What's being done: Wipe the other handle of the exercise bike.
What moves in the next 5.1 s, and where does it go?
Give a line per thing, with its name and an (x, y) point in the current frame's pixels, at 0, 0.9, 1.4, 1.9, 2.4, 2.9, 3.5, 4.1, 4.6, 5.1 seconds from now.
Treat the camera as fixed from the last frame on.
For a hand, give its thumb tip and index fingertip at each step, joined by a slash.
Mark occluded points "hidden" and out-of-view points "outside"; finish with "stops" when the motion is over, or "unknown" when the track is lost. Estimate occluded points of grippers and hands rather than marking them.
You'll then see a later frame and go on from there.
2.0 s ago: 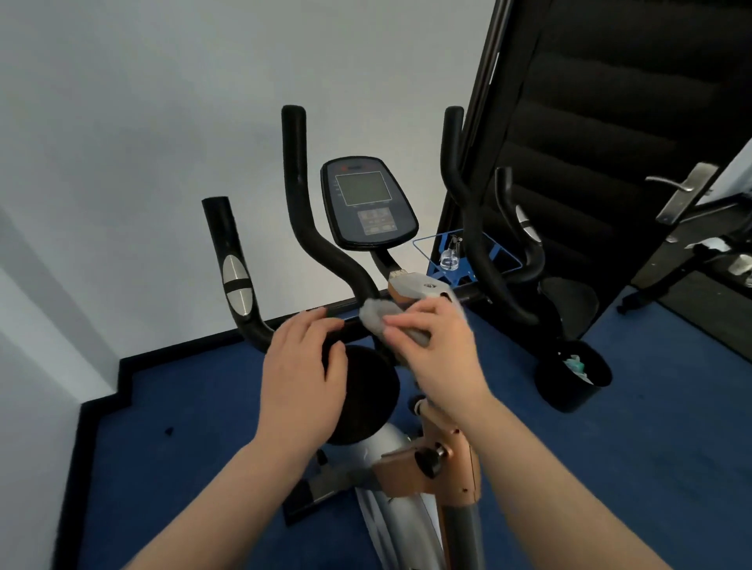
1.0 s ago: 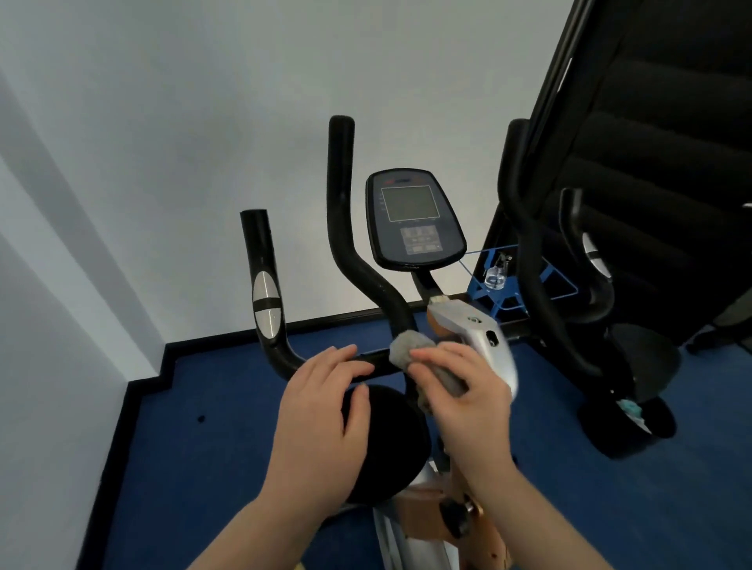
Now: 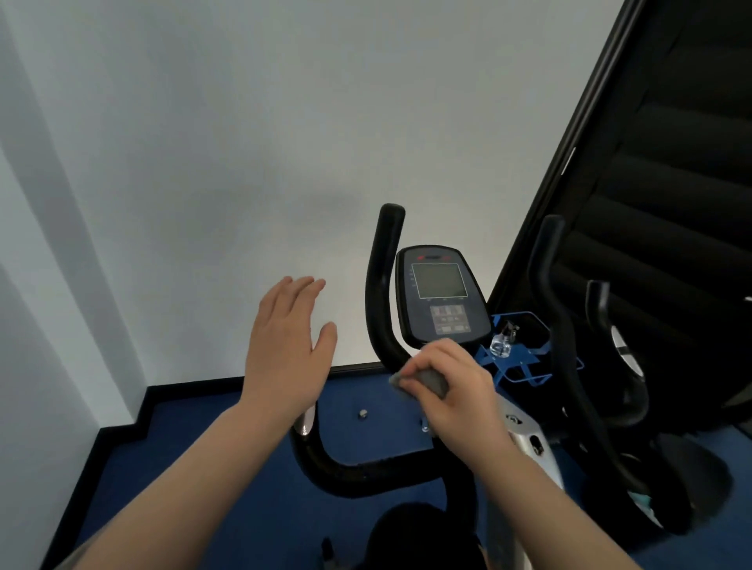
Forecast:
gray rag: (425, 381) (388, 306) (377, 265) (395, 206) (400, 220) (397, 264) (370, 230) (384, 356) (450, 449) (528, 460)
left hand: (326, 321)/(320, 278) (321, 313)/(322, 293) (320, 315)/(321, 293) (318, 315)/(321, 295) (319, 319)/(321, 295) (316, 316)/(321, 290) (316, 318)/(321, 291) (364, 355)/(361, 312) (425, 457)/(411, 407) (419, 457)/(411, 420)
right hand: (402, 380)/(405, 377) (376, 305)/(380, 300) (372, 256)/(372, 252) (391, 202)/(386, 189) (403, 208)/(406, 191) (397, 242)/(395, 239) (384, 261)/(372, 251) (388, 365)/(379, 369) (456, 459)/(444, 455) (520, 441)/(511, 426)

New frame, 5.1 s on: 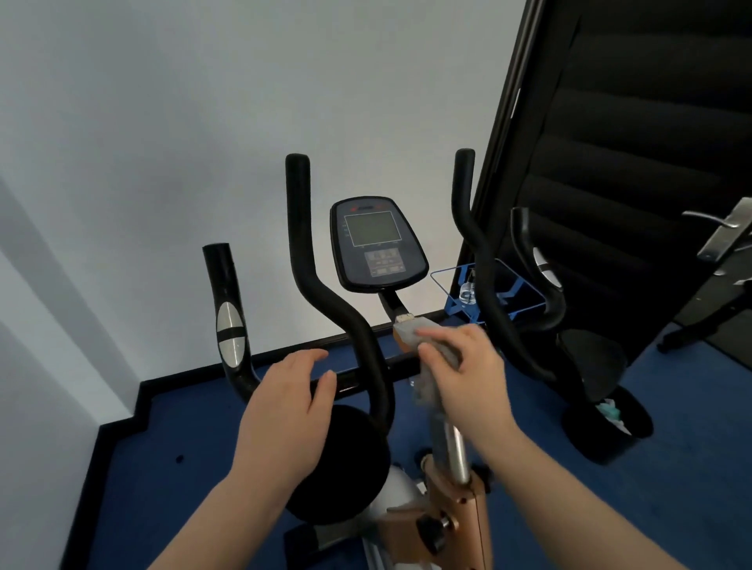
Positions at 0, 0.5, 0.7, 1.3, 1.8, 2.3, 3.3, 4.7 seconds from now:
gray rag: (432, 358) (409, 358) (412, 421) (337, 383) (323, 383) (295, 386) (221, 338) (254, 353)
left hand: (330, 366)/(328, 341) (327, 367)/(325, 344) (326, 369)/(328, 348) (300, 435)/(275, 376) (295, 442)/(239, 391) (246, 437)/(200, 376) (186, 270)/(200, 238) (221, 317)/(224, 277)
right hand: (425, 344)/(417, 334) (409, 344)/(401, 349) (392, 352)/(378, 350) (347, 396)/(355, 391) (315, 385)/(312, 374) (295, 401)/(282, 378) (206, 321)/(239, 326) (240, 373)/(259, 359)

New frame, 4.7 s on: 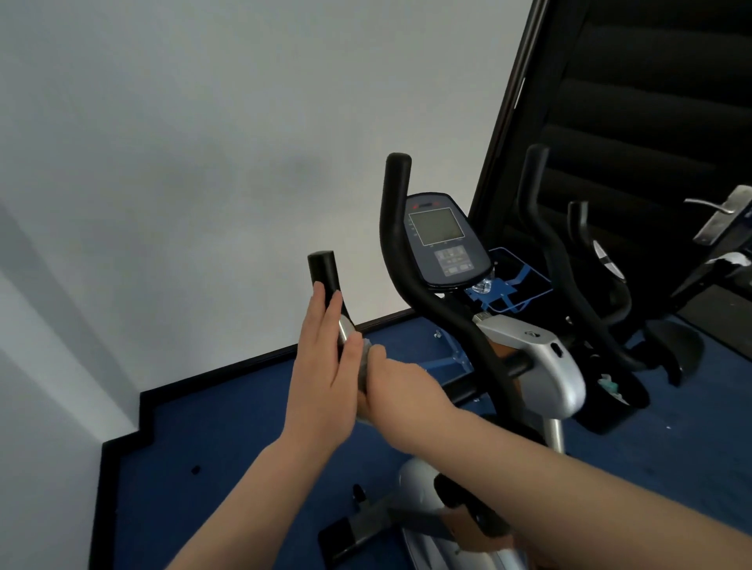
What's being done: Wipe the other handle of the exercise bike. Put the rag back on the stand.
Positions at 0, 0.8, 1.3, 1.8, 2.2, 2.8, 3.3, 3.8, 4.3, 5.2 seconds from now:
gray rag: (364, 364) (431, 397) (370, 408) (317, 307) (278, 295) outside outside hidden hidden hidden
left hand: (356, 333)/(340, 288) (373, 407)/(344, 359) (333, 369)/(310, 326) (304, 321)/(284, 279) (265, 338)/(245, 288) outside/(255, 538) outside unknown
right hand: (355, 386)/(370, 370) (436, 419)/(426, 399) (350, 394)/(369, 403) (304, 269)/(323, 277) (260, 285)/(285, 275) outside outside unknown

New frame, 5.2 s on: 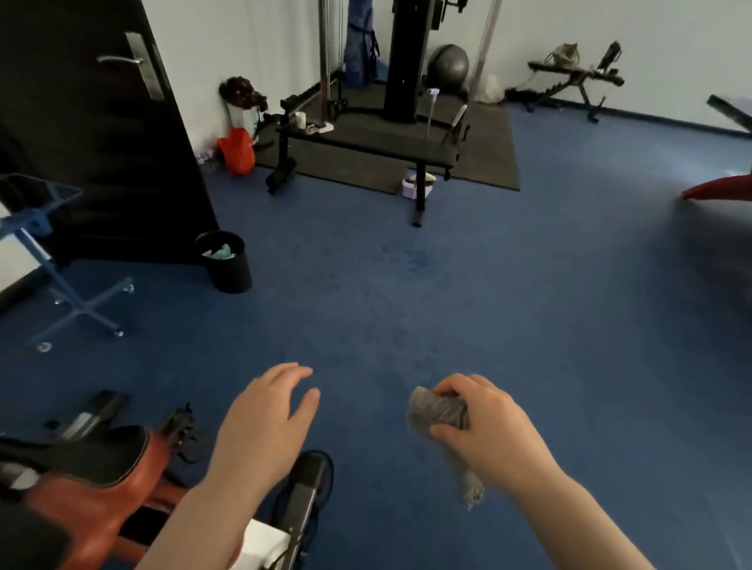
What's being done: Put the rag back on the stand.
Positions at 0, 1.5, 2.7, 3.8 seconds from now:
gray rag: (438, 416) (245, 158) (20, 135) (7, 205)
left hand: (314, 388)/(311, 366) (191, 173)/(180, 177) outside outside
right hand: (433, 423)/(432, 398) (247, 162)/(240, 155) (22, 134)/(9, 131) (8, 197)/(2, 197)

